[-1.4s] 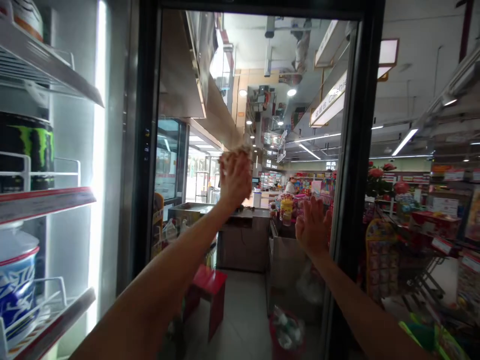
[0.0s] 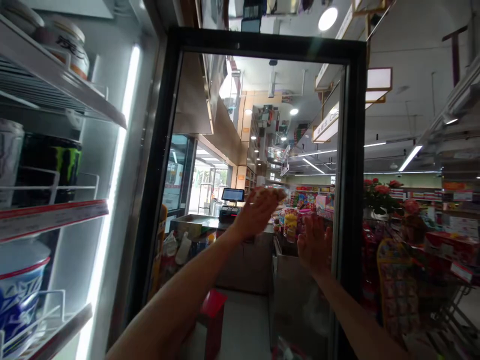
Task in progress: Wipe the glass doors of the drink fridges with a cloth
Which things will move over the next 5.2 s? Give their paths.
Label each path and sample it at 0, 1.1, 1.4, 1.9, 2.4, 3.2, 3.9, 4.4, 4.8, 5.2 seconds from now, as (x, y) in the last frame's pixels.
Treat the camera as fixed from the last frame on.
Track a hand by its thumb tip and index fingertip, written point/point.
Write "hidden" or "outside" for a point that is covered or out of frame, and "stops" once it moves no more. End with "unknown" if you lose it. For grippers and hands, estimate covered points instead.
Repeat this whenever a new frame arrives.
crumpled beige cloth: (269, 196) (244, 256) (191, 249) (189, 241) (212, 196) (267, 233) (168, 238) (191, 233) (203, 218) (272, 204)
black-framed glass fridge door: (242, 262) (249, 266) (252, 266) (252, 260) (252, 263) (248, 265) (249, 263) (245, 258) (245, 255) (241, 255)
left hand: (267, 215)/(278, 205) (244, 280)/(257, 271) (210, 266)/(206, 249) (205, 253)/(196, 237) (230, 206)/(223, 188) (263, 254)/(277, 244) (188, 248)/(176, 231) (207, 249)/(203, 232) (212, 235)/(214, 218) (271, 220)/(283, 209)

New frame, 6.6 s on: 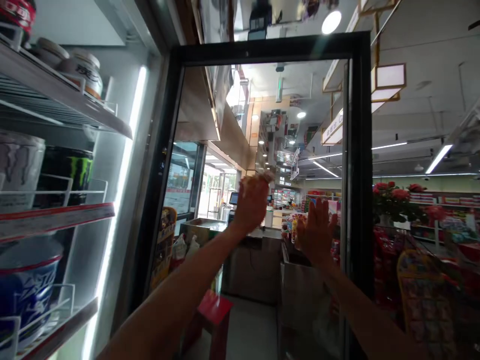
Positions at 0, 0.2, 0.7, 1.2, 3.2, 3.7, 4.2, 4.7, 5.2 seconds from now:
crumpled beige cloth: (259, 183) (217, 177) (235, 208) (232, 235) hidden (268, 318) (284, 307) outside outside
black-framed glass fridge door: (246, 262) (244, 264) (241, 264) (242, 262) (227, 262) (250, 254) (256, 231) (247, 245) (240, 243)
left hand: (265, 202)/(268, 186) (231, 194)/(230, 179) (236, 227)/(240, 212) (231, 255)/(237, 240) unknown
right hand: (299, 219)/(312, 200) (300, 219)/(311, 201) (301, 219)/(311, 201) (302, 220)/(312, 202) (304, 250)/(298, 223) (312, 252)/(303, 229) stops

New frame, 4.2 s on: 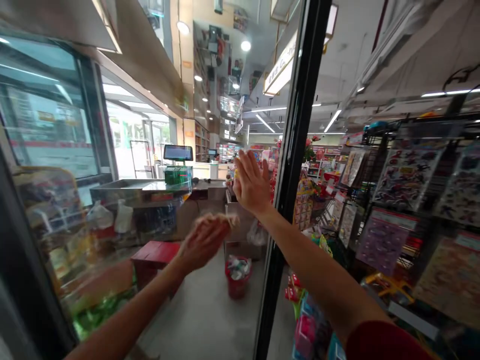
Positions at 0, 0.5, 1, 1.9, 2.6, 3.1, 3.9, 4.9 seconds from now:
crumpled beige cloth: (219, 222) (238, 259) (223, 267) (232, 252) (236, 213) (256, 262) (242, 176) (141, 225)
black-framed glass fridge door: (184, 165) (176, 181) (167, 180) (172, 169) (168, 17) (176, 85) (193, 128) (160, 110)
left hand: (219, 244)/(230, 233) (228, 273)/(242, 264) (206, 277)/(220, 269) (216, 265)/(230, 254) (221, 225)/(239, 216) (246, 269)/(262, 258) (243, 199)/(250, 185) (177, 228)/(165, 213)
right hand: (238, 178)/(234, 157) (238, 179)/(233, 157) (238, 180)/(233, 157) (238, 183)/(233, 164) (240, 58)/(242, 28) (243, 126)/(246, 101) (252, 149)/(258, 132) (252, 178)/(256, 158)

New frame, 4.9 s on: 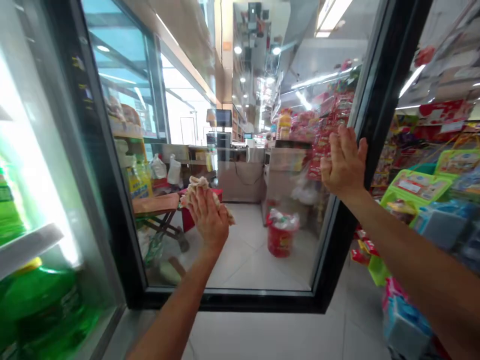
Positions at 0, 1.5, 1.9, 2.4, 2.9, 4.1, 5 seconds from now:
crumpled beige cloth: (203, 198) (207, 200) (218, 204) (215, 166) (157, 162) (316, 149) (286, 200)
black-framed glass fridge door: (229, 75) (199, 50) (198, 60) (209, 54) (217, 43) (233, 6) hidden
left hand: (232, 207)/(224, 189) (217, 217)/(213, 198) (224, 226)/(223, 208) (222, 191)/(220, 172) (187, 172)/(173, 155) (307, 163)/(320, 138) unknown
right hand: (322, 160)/(332, 134) (272, 188)/(278, 161) (285, 188)/(295, 160) (311, 192)/(326, 166) (312, 190)/(324, 168) (324, 188)/(342, 164) (274, 207)/(261, 194)

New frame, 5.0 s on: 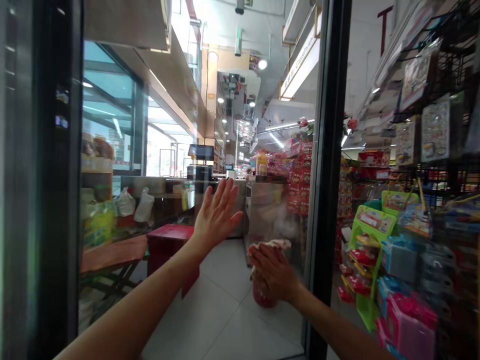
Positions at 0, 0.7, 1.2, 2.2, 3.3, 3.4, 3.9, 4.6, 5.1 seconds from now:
crumpled beige cloth: (271, 252) (285, 201) (267, 260) (215, 290) (289, 211) (290, 202) (288, 167) (239, 184) (270, 186)
black-framed glass fridge door: hidden hidden (213, 135) hidden (209, 118) (209, 115) (208, 106) (206, 92) (204, 88)
right hand: (260, 261)/(246, 247) (270, 211)/(272, 192) (260, 263)/(264, 245) (212, 299)/(207, 280) (270, 217)/(277, 197) (275, 203)/(287, 185) (272, 168)/(282, 151) (236, 189)/(230, 168) (262, 197)/(257, 177)

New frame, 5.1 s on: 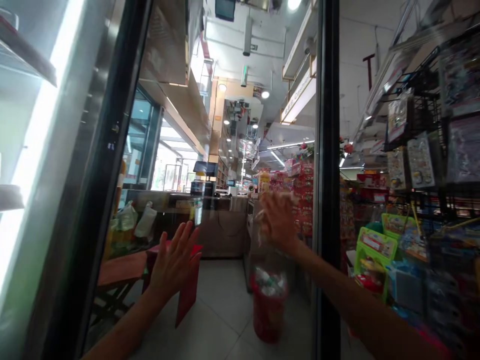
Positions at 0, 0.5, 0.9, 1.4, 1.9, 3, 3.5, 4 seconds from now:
crumpled beige cloth: (276, 208) (260, 206) (293, 170) (290, 169) (313, 210) (267, 179) (309, 185) (311, 172)
black-framed glass fridge door: (225, 128) (226, 129) (229, 126) (229, 129) (227, 133) (227, 129) (228, 131) (235, 146)
right hand: (269, 218)/(265, 199) (256, 218)/(252, 198) (272, 182)/(275, 162) (279, 173)/(283, 153) (297, 220)/(303, 199) (254, 193)/(256, 172) (292, 194)/(294, 173) (288, 183)/(293, 163)

